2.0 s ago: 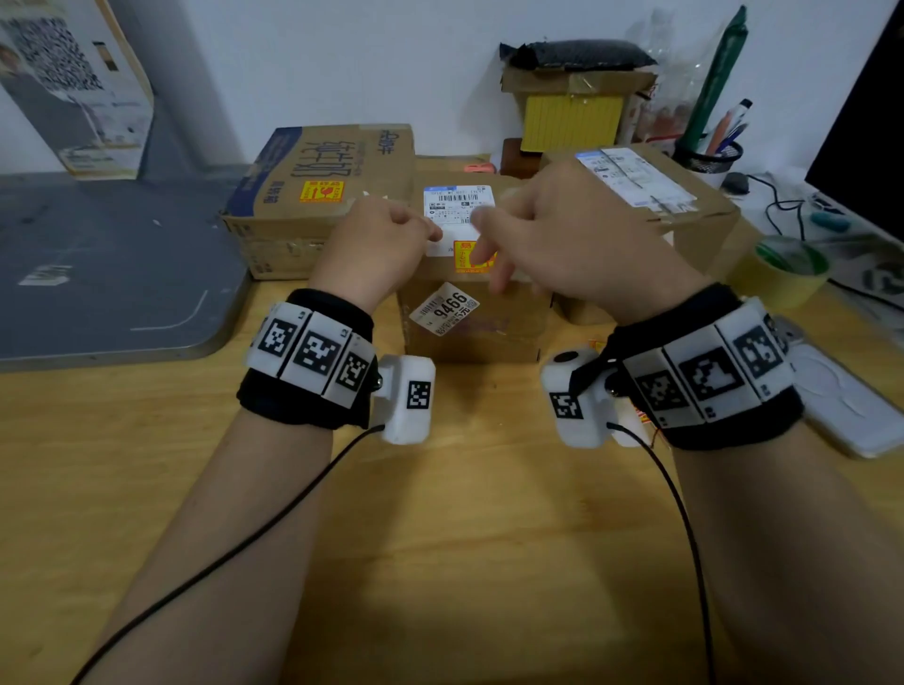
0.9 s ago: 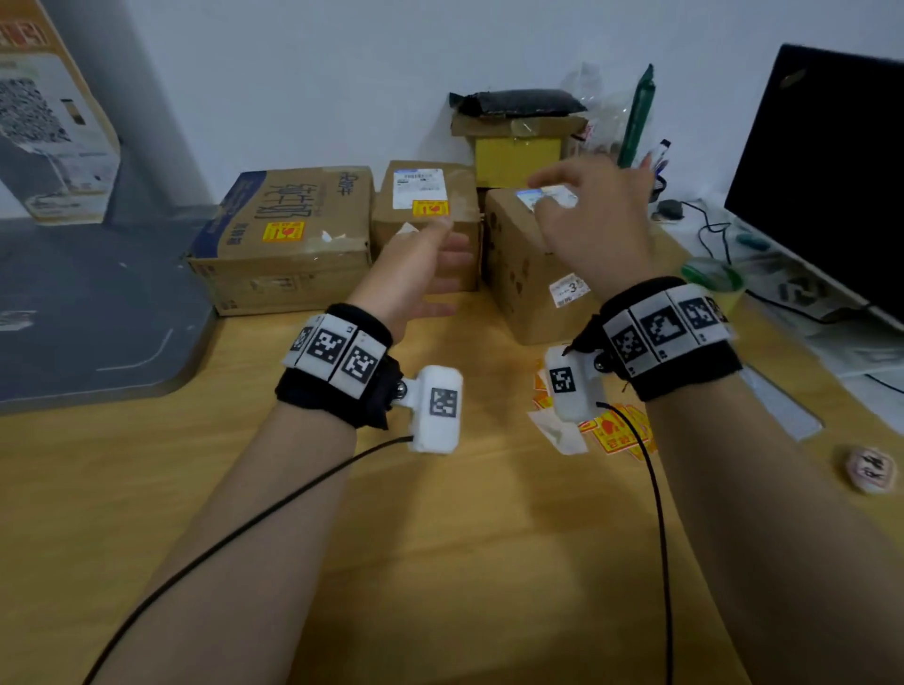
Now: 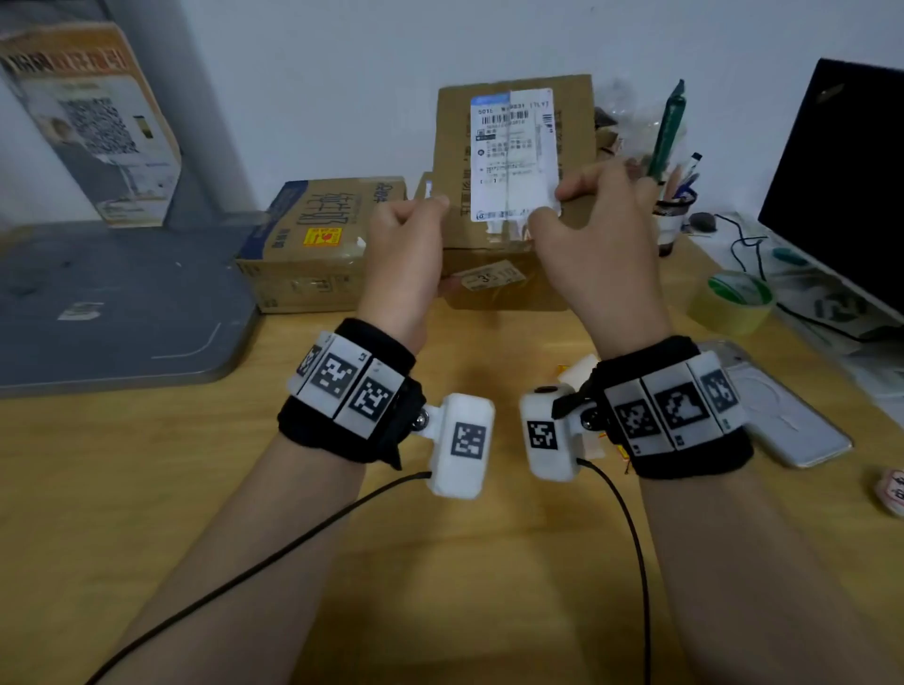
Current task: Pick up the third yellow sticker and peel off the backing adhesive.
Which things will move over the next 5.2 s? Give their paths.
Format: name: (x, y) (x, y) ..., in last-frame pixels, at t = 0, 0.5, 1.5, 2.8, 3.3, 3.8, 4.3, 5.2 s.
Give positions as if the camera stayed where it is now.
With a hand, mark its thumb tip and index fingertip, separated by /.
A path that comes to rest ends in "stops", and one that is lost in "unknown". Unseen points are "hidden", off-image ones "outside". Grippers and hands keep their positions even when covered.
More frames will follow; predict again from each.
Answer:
cardboard box labeled 3510: (511, 195) (393, 315) (404, 325) stops
yellow fragile sticker: hidden hidden hidden (574, 392) (546, 308) (444, 271) (426, 262) (420, 242)
left hand: (440, 200)/(440, 213) (333, 274)/(337, 287) (509, 316)/(544, 304) (571, 304)/(600, 297) (527, 265)/(557, 251) (451, 249)/(442, 251) (407, 235)/(412, 242) (408, 238)/(422, 239)
right hand: (540, 209)/(560, 191) (416, 296)/(432, 292) (593, 392)/(620, 413) (574, 403)/(584, 391) (562, 338)/(555, 284) (454, 251)/(457, 267) (433, 241)/(442, 226) (422, 245)/(426, 247)

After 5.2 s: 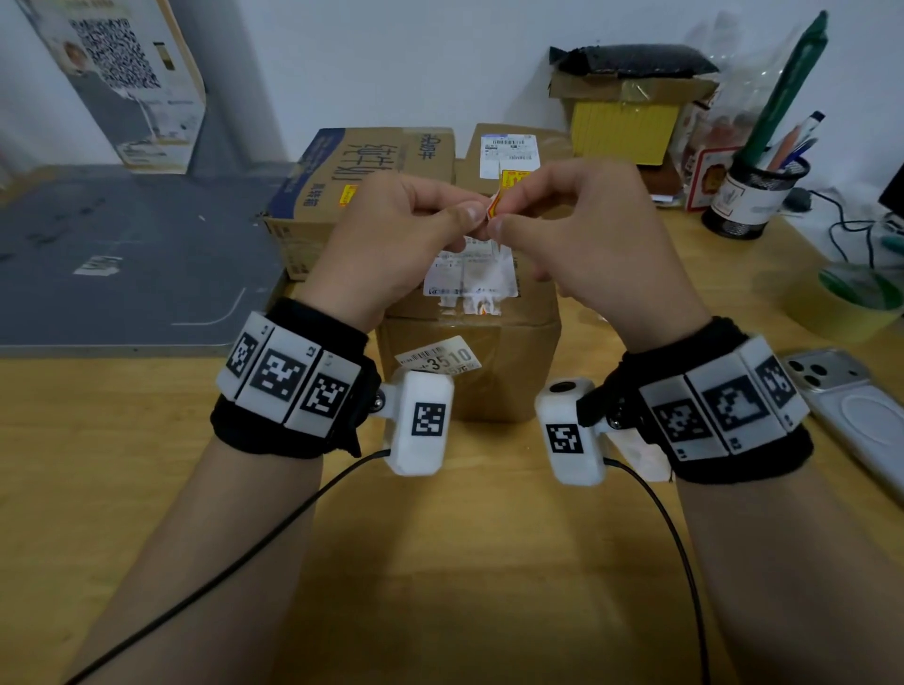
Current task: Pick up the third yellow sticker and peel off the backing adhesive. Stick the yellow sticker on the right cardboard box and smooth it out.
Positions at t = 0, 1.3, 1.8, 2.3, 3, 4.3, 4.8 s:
yellow fragile sticker: (492, 210) (479, 223) (479, 227) (474, 207) (460, 189) (502, 195) (500, 215)
white sticker backing paper: hidden hidden hidden (489, 209) (567, 149) (634, 342) (634, 342)
left hand: (477, 204)/(494, 206) (482, 198)/(491, 215) (485, 198)/(488, 228) (457, 193)/(474, 232) (431, 171)/(455, 186) (473, 174)/(483, 189) (468, 191)/(474, 217)
right hand: (494, 214)/(499, 218) (483, 189)/(491, 224) (484, 184)/(490, 224) (511, 191)/(501, 206) (616, 155)/(563, 139) (535, 164)/(520, 192) (527, 188)/(534, 225)

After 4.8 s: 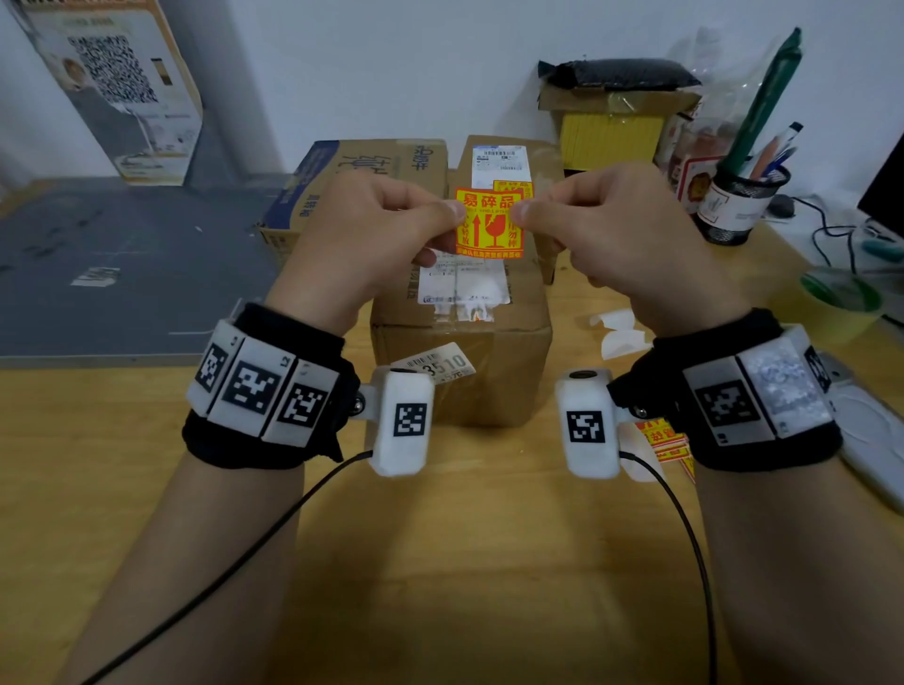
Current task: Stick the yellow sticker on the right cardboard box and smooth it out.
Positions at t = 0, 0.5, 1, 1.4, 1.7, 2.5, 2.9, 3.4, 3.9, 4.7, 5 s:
yellow fragile sticker: (489, 225) (485, 255) (488, 289) (488, 288) (487, 296) (490, 297) (489, 298) (472, 304) stops
left hand: (459, 201)/(465, 227) (472, 226)/(462, 248) (481, 269)/(459, 274) (481, 264)/(452, 282) (481, 276)/(458, 279) (484, 277)/(461, 280) (489, 284)/(461, 289) (456, 264)/(456, 270) (449, 243)/(448, 286) (450, 245)/(444, 285) (455, 243)/(455, 279)
right hand: (515, 198)/(522, 234) (514, 238)/(544, 261) (508, 269)/(540, 281) (509, 264)/(533, 294) (507, 275)/(535, 296) (513, 275)/(541, 301) (505, 279)/(528, 298) (469, 220)/(463, 280) (461, 245)/(450, 303) (469, 259)/(469, 309) (479, 255)/(488, 305)

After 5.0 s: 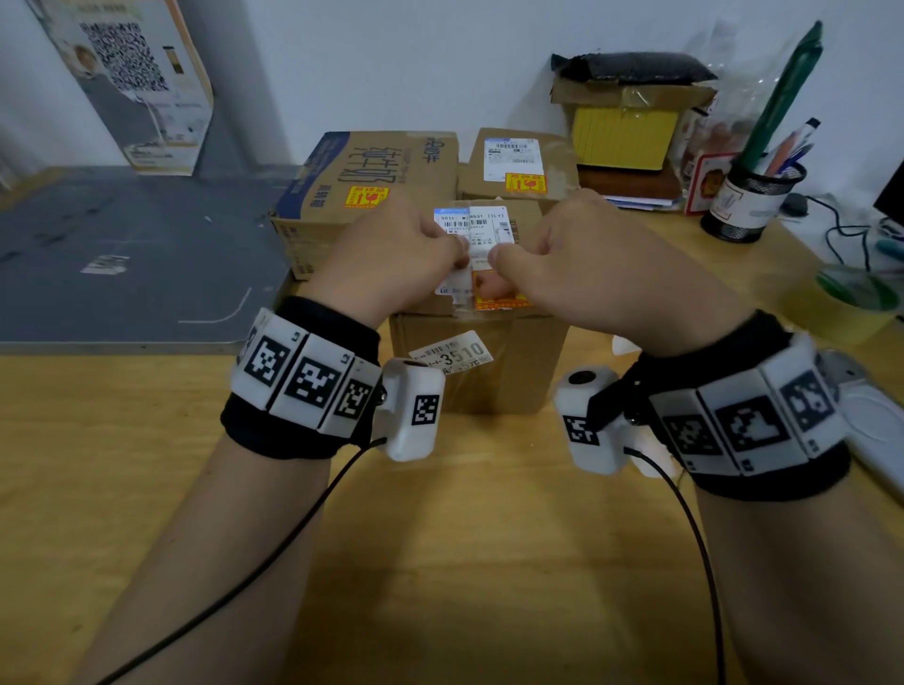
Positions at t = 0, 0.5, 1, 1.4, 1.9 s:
cardboard box labeled 3510: (479, 312) (479, 312) (479, 312) (479, 312) (515, 325)
left hand: (470, 233)/(469, 269) (478, 234)/(475, 264) (476, 234)/(471, 261) (474, 244)/(471, 262) (471, 271)/(467, 240)
right hand: (495, 244)/(503, 296) (520, 240)/(524, 298) (533, 252)/(568, 302) (547, 244)/(553, 287) (577, 289)/(585, 318)

